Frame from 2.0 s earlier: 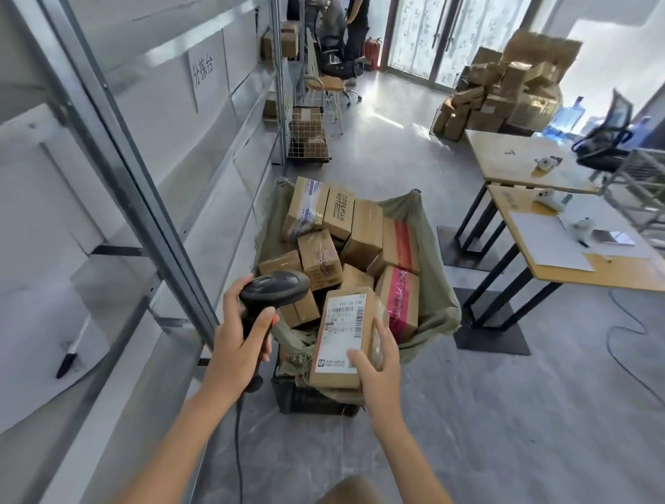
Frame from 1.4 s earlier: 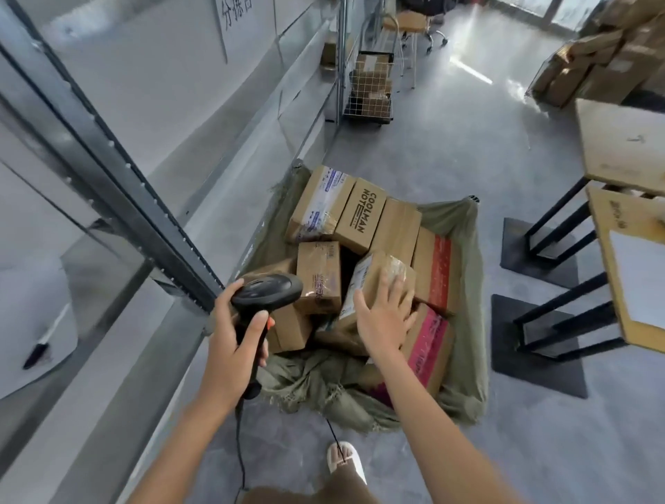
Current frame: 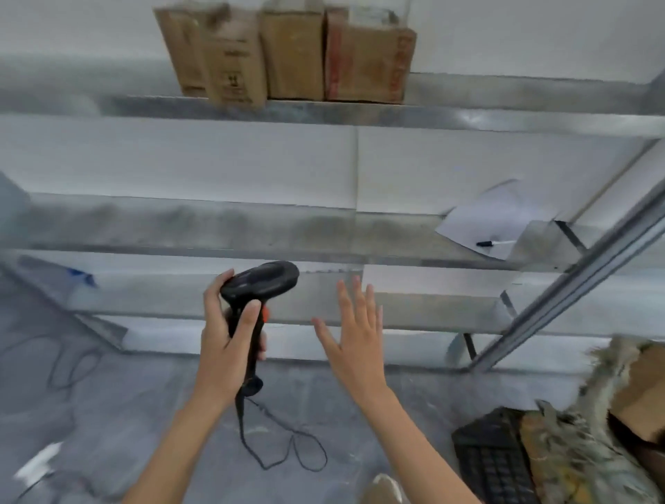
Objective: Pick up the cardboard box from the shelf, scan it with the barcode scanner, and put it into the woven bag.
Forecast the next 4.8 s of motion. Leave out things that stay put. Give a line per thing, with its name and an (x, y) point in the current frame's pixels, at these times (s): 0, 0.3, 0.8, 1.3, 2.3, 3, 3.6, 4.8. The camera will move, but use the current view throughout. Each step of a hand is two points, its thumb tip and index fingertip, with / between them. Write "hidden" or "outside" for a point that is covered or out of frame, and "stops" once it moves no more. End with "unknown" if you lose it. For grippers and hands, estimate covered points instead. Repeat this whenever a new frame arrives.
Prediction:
black barcode scanner: (250, 297) (143, 212) (22, 2) (62, 9) (16, 49) (10, 47) outside (42, 192)
small cardboard box with red stamp: (184, 50) (184, 50) (184, 50) (198, 31) (95, 47) (91, 42) (75, 30) (171, 211)
left hand: (259, 297)/(239, 269) (145, 212)/(121, 184) outside (61, 6)/outside outside outside/(6, 34) outside (34, 205)/(43, 171)
right hand: (316, 317)/(342, 276) (224, 250)/(244, 203) (101, 43)/outside (168, 38)/(184, 16) (83, 85)/(93, 19) (52, 75)/(77, 14) (46, 68)/outside (151, 212)/(163, 182)

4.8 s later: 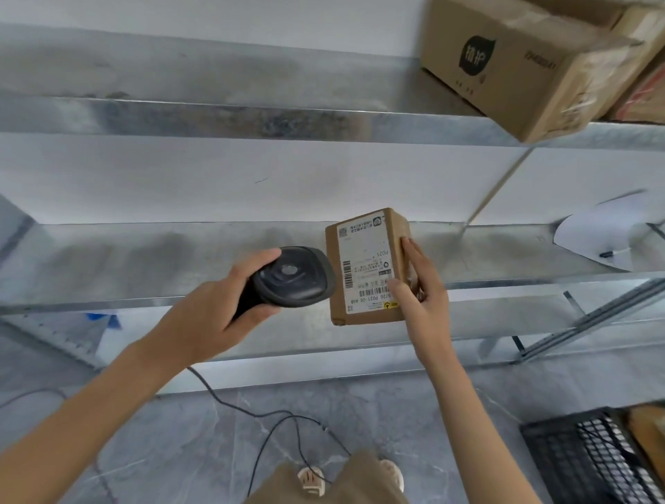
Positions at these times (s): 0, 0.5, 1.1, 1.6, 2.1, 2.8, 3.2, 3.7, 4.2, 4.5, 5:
black barcode scanner: (283, 281) (287, 268) (309, 247) (371, 259) (614, 345) outside outside outside outside outside outside
small cardboard box with red stamp: (369, 266) (366, 258) (382, 253) (440, 273) outside outside outside outside outside outside outside
left hand: (275, 303)/(278, 246) (277, 281)/(288, 241) (296, 258)/(316, 221) (362, 273)/(370, 226) (616, 370)/(610, 319) outside outside outside outside outside outside
right hand: (391, 281)/(402, 238) (389, 274)/(397, 233) (401, 269)/(411, 231) (454, 293)/(471, 255) outside outside outside outside outside outside outside

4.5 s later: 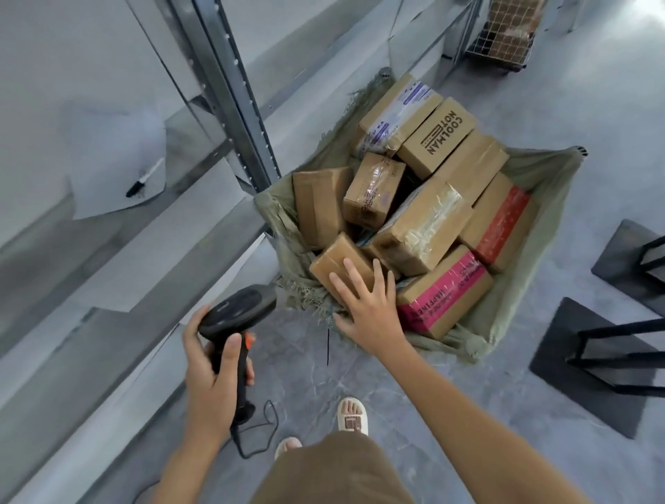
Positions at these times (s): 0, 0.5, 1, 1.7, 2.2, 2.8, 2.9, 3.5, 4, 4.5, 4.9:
black barcode scanner: (233, 324) outside outside hidden hidden hidden hidden hidden hidden hidden hidden
small cardboard box with red stamp: (343, 268) (336, 296) hidden hidden hidden hidden hidden hidden hidden hidden hidden
left hand: (235, 336)/(217, 306) outside outside unknown
right hand: (336, 315)/(337, 274) (212, 437)/(199, 388) outside unknown

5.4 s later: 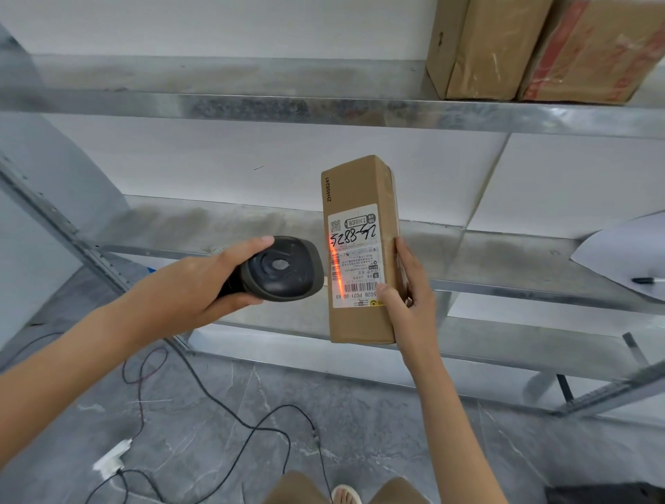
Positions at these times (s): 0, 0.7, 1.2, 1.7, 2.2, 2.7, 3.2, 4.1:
black barcode scanner: (275, 270) (272, 276) (278, 275) (289, 266) (285, 256) (321, 282) (324, 291) (582, 473)
long cardboard box with black leaf logo: (362, 250) (363, 258) (364, 256) (355, 248) (381, 225) (426, 213) (427, 234) outside
left hand: (260, 290)/(278, 229) (258, 294)/(262, 244) (263, 295)/(269, 245) (290, 256)/(274, 231) (291, 254)/(272, 227) (324, 300)/(309, 257) (329, 311)/(312, 265) (587, 499)/(589, 442)
right hand: (379, 285)/(395, 237) (382, 292)/(400, 243) (383, 291)/(398, 245) (369, 275)/(386, 241) (343, 286)/(405, 235) (361, 279)/(434, 241) (365, 293)/(437, 254) outside

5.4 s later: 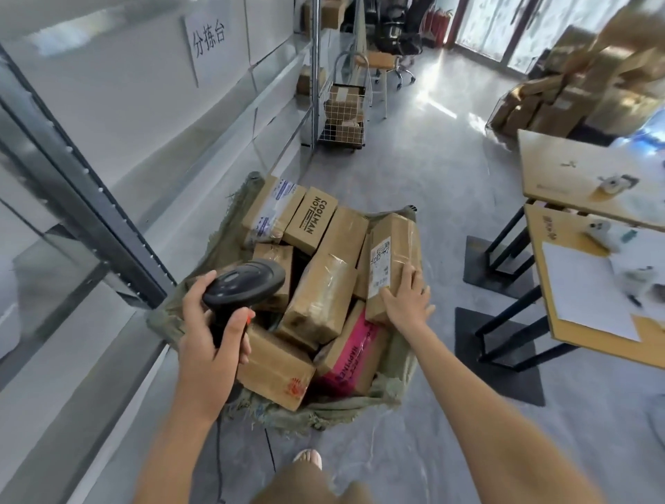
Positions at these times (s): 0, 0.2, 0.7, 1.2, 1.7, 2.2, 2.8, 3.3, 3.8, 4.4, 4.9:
black barcode scanner: (237, 297) (244, 304) outside outside hidden hidden hidden hidden hidden hidden hidden
left hand: (244, 308)/(224, 274) (251, 318)/(230, 281) outside unknown
right hand: (382, 287)/(409, 265) (377, 289)/(408, 264) (271, 425)/(287, 357) outside unknown

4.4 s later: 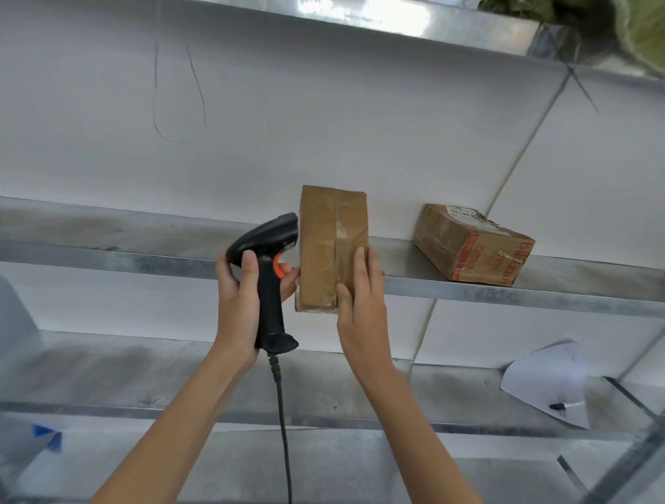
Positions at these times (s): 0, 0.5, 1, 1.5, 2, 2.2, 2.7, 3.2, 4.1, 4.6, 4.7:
black barcode scanner: (265, 260) (265, 304) (259, 426) (276, 442) (291, 446) (345, 440) outside outside outside (660, 357) (609, 320)
cardboard box with label marked A68: (332, 247) (345, 291) (358, 402) (373, 426) (386, 439) (430, 467) outside outside outside outside hidden
left hand: (252, 250)/(252, 243) (252, 296)/(252, 287) (267, 429)/(251, 395) (280, 458)/(264, 417) (298, 461)/(283, 420) (353, 453)/(338, 414) outside/(632, 487) outside outside outside/(641, 328) (621, 320)/(590, 293)
right hand: (335, 281)/(360, 245) (340, 336)/(382, 287) (346, 459)/(383, 410) (353, 483)/(392, 442) (373, 494)/(411, 451) outside/(461, 476) outside outside outside outside (635, 352)/(648, 321)

